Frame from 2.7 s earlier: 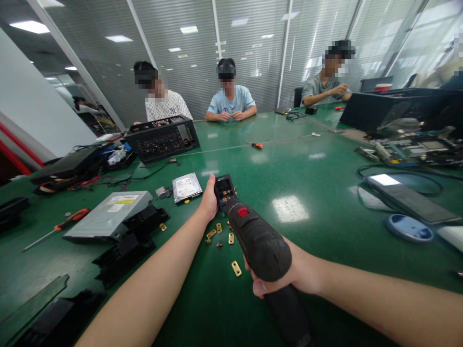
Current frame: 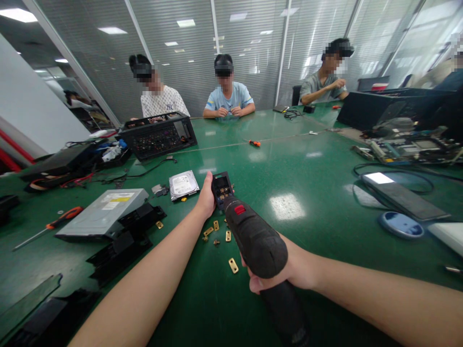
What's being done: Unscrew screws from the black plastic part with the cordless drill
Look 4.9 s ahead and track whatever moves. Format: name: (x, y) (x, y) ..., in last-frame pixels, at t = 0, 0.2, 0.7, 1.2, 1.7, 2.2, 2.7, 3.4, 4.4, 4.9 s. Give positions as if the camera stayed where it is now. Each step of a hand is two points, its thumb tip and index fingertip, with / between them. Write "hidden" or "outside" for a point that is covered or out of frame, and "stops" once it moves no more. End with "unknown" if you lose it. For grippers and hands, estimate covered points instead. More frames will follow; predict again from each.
right hand: (248, 308)/(248, 271) (247, 307)/(248, 271) (248, 310)/(249, 271) (248, 310)/(250, 271) (248, 309)/(252, 272) (246, 311)/(245, 269) (247, 311)/(248, 272) (248, 310)/(248, 271) (250, 314)/(243, 263) (250, 313)/(246, 269)

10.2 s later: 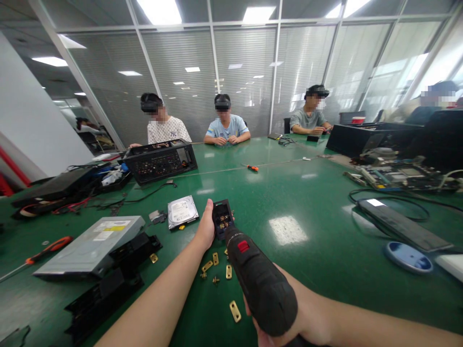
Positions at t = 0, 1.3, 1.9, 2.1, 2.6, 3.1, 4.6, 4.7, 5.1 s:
right hand: outside/(254, 321) outside/(249, 315) outside/(250, 318) outside/(247, 315) outside/(251, 319) outside/(253, 320) outside/(247, 313) outside/(247, 313) outside/(253, 318)

